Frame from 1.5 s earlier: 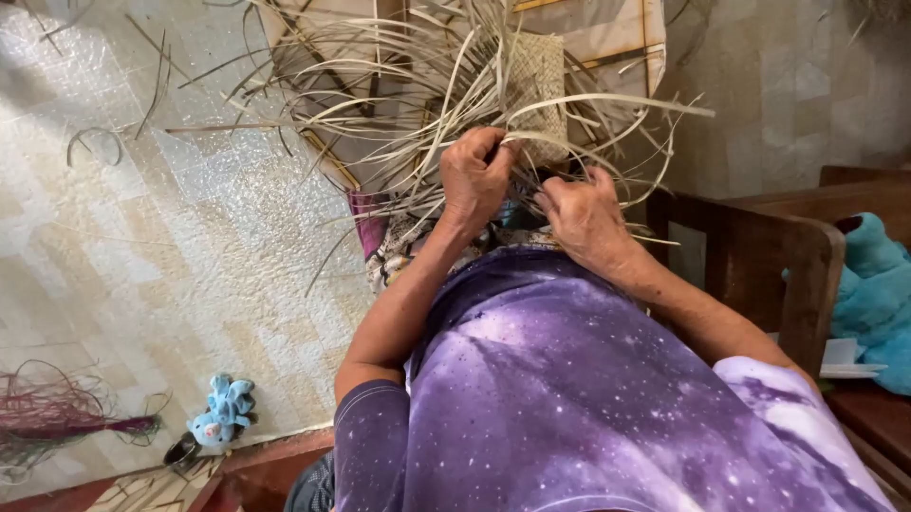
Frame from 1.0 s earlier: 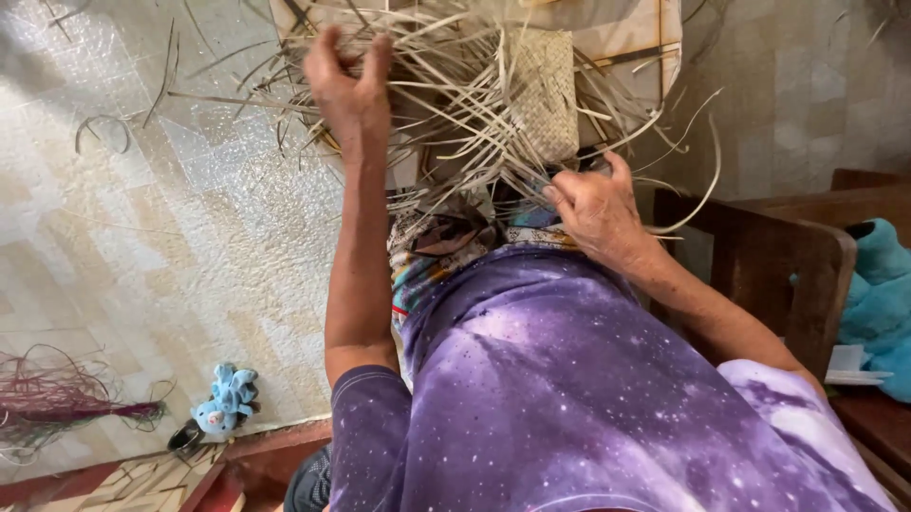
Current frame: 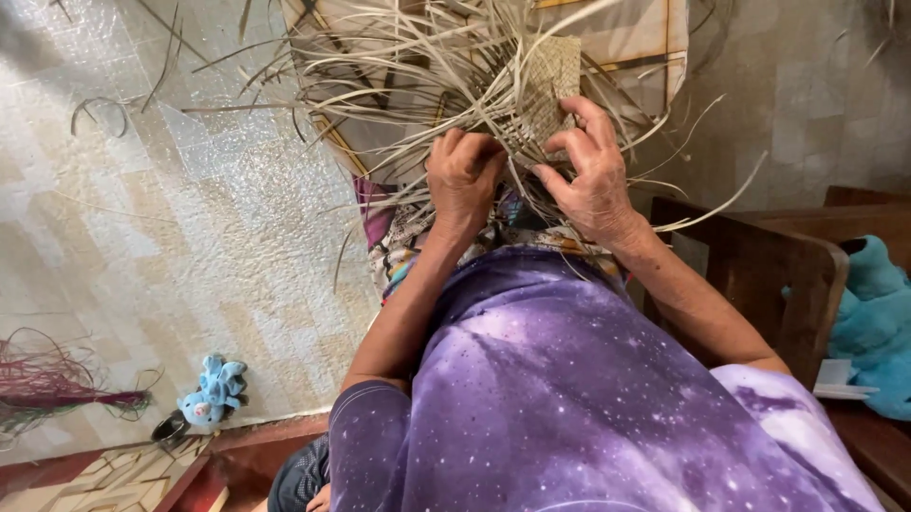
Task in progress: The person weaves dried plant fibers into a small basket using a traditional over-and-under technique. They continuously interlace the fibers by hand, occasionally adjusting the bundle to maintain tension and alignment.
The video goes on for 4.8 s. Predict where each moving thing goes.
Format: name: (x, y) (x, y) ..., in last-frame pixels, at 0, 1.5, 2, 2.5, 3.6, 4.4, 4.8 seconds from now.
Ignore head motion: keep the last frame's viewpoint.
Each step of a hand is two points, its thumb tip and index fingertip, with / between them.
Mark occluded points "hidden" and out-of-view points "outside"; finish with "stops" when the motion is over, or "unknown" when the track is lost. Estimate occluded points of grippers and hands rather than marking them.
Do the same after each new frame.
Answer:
partly woven dried-fiber basket: (539, 104) (529, 94) (524, 90) (530, 113) (521, 102) (526, 112) (532, 111)
left hand: (505, 148)/(495, 147) (517, 147)/(491, 142) (500, 140)/(490, 163) (492, 127)/(475, 175) (486, 163)/(484, 160) (496, 164)/(497, 164) (483, 163)/(501, 166)
right hand: (535, 161)/(554, 150) (525, 135)/(517, 136) (506, 147)/(518, 143) (547, 114)/(534, 59) (517, 169)/(527, 157) (503, 183)/(511, 178) (511, 203)/(514, 199)

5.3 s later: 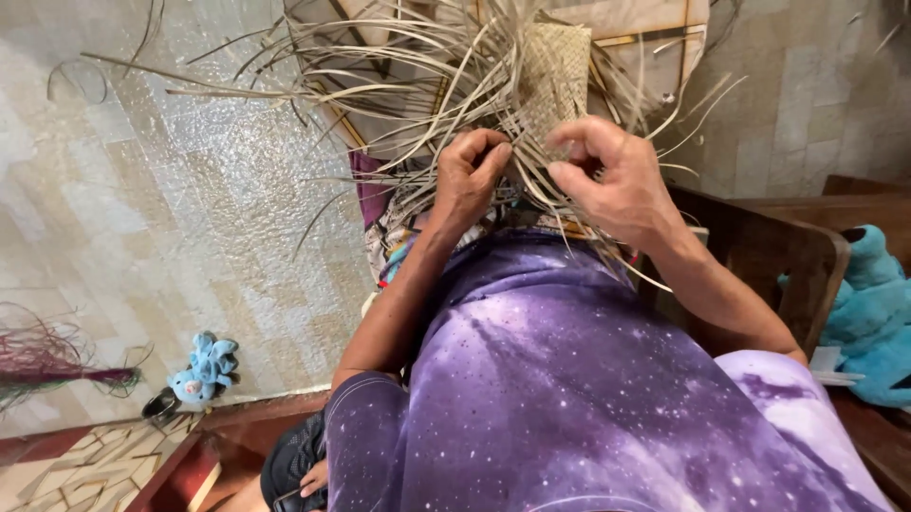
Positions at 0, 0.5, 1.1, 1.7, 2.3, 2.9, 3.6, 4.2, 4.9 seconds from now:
left hand: (507, 143)/(510, 144) (517, 150)/(518, 150) (518, 144)/(521, 145) (519, 133)/(523, 147) (530, 148)/(528, 152) (533, 146)/(533, 154) (527, 141)/(525, 157) (533, 142)/(531, 151) (539, 141)/(535, 149)
right hand: (550, 170)/(553, 148) (550, 163)/(522, 145) (525, 134)/(512, 111) (549, 152)/(557, 152) (551, 166)/(550, 163) (533, 144)/(525, 128) (552, 160)/(555, 130) (564, 158)/(569, 149) (552, 166)/(558, 166)

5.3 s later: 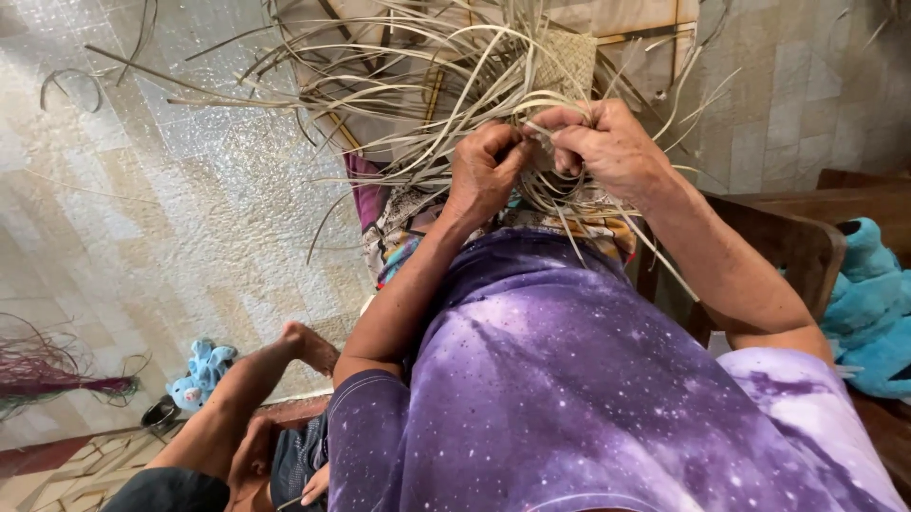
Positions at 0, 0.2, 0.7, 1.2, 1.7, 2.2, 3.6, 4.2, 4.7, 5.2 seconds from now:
left hand: (527, 139)/(523, 146) (526, 136)/(508, 156) (523, 136)/(523, 141) (532, 128)/(526, 123) outside/(380, 1) (440, 170)/(428, 164) (525, 137)/(493, 135) (525, 133)/(498, 138) (523, 138)/(499, 129) (517, 138)/(506, 103)
right hand: (553, 138)/(533, 121) (545, 133)/(520, 128) (568, 143)/(553, 112) (534, 179)/(543, 192) (526, 185)/(530, 197) (527, 180)/(527, 188) (598, 146)/(587, 123) (531, 111)/(513, 130) (540, 110)/(513, 116) (518, 126)/(510, 132)

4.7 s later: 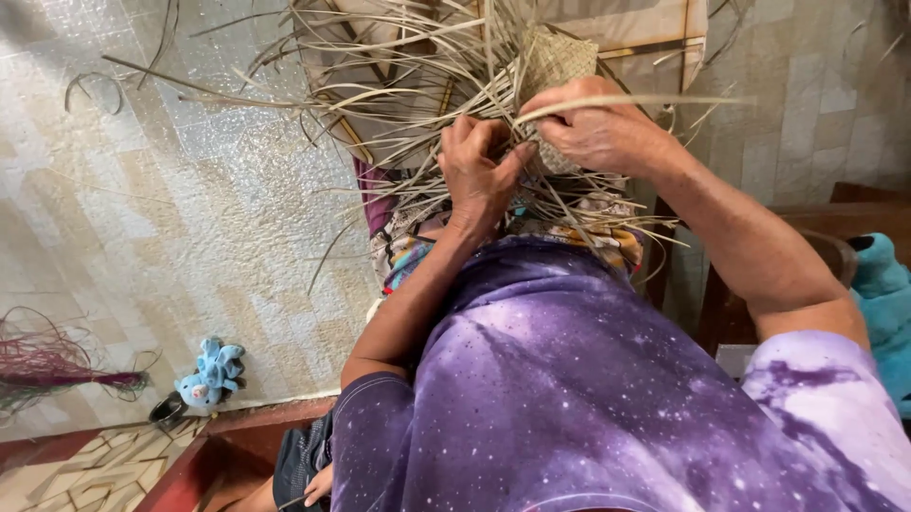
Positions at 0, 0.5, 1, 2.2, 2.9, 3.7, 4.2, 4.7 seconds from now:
partly woven dried-fiber basket: (548, 91) (549, 91) (548, 91) (556, 102) (550, 101) (533, 108) (540, 100) (547, 104)
left hand: (532, 147)/(509, 138) (526, 147)/(516, 113) (523, 150)/(488, 145) (516, 115)/(516, 150) (514, 145)/(506, 143) (503, 168)/(506, 172) (509, 166)/(514, 153) (515, 161)/(519, 157)
right hand: (549, 121)/(522, 126) (526, 135)/(519, 141) (524, 142)/(522, 136) (465, 282)/(451, 280) (589, 82)/(596, 61) (564, 83)/(590, 41) (496, 142)/(502, 144) (512, 131)/(513, 135)

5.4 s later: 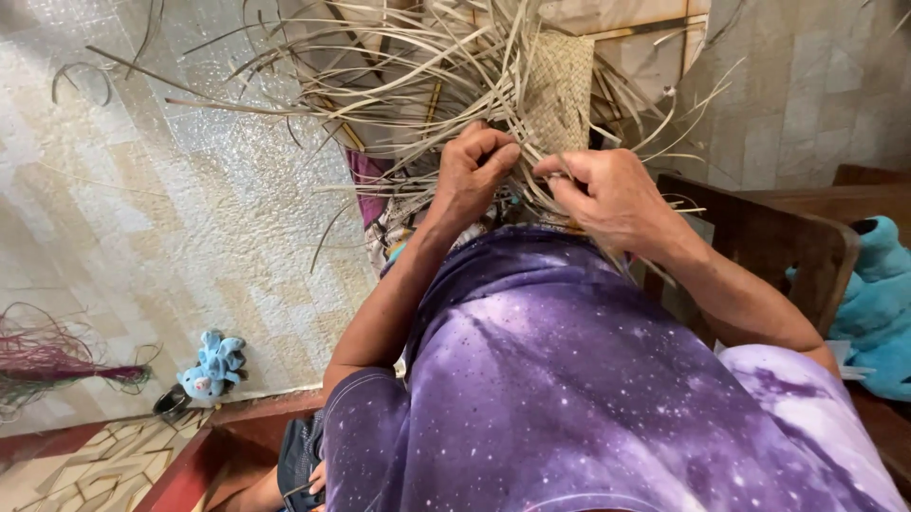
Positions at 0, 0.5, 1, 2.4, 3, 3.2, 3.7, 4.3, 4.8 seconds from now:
partly woven dried-fiber basket: (548, 100) (547, 95) (545, 87) (560, 98) (557, 94) (555, 96) (553, 84) (543, 82) (541, 81)
left hand: (515, 146)/(518, 149) (520, 146)/(519, 143) (526, 147)/(520, 150) (536, 155)/(531, 155) (534, 147)/(534, 149) (526, 140)/(519, 151) (520, 120)/(517, 132) (528, 115)/(514, 130) (397, 14)/(386, 5)
right hand: (550, 182)/(543, 176) (541, 168)/(541, 173) (535, 126)/(521, 115) (554, 151)/(531, 129) (533, 141)/(537, 129) (530, 118)/(537, 119) (572, 168)/(569, 171) (531, 163)/(550, 183) (529, 161)/(576, 179)

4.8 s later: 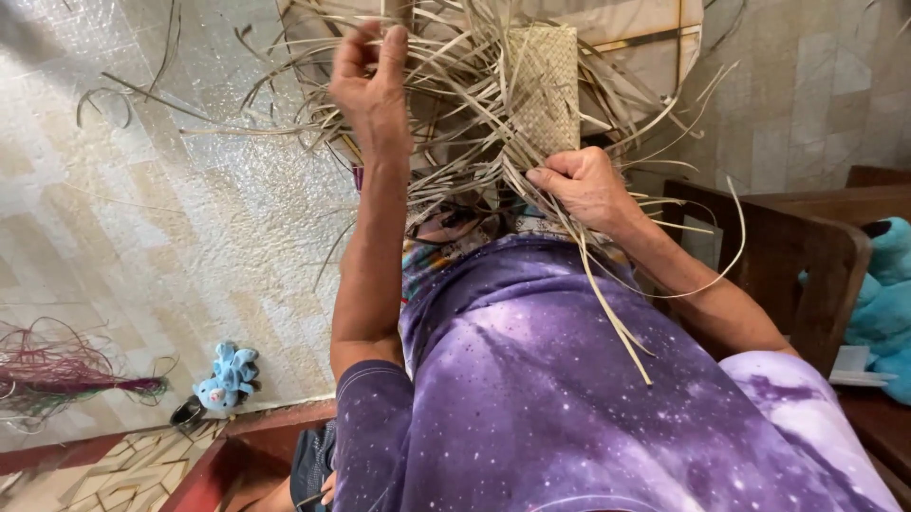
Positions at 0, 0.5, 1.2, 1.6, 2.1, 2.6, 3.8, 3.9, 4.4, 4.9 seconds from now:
partly woven dried-fiber basket: (537, 94) (532, 93) (536, 94) (530, 86) (529, 85) (526, 87) (523, 97) (521, 100) (518, 103) (512, 106)
left hand: (396, 36)/(385, 27) (490, 146)/(494, 139) (519, 137)/(496, 124) (513, 135)/(483, 146) (507, 132)/(454, 120) (494, 107)/(444, 93) (486, 149)/(486, 149) (430, 146)/(430, 143) (492, 149)/(467, 152) (484, 168)/(476, 163)
right hand: (528, 172)/(575, 188) (526, 172)/(559, 195) (524, 173)/(554, 194) (519, 129)/(503, 112) (510, 136)/(523, 131) (506, 148)/(513, 144) (517, 162)/(520, 155) (520, 154)/(516, 155) (514, 158)/(519, 155) (510, 158)/(513, 163)

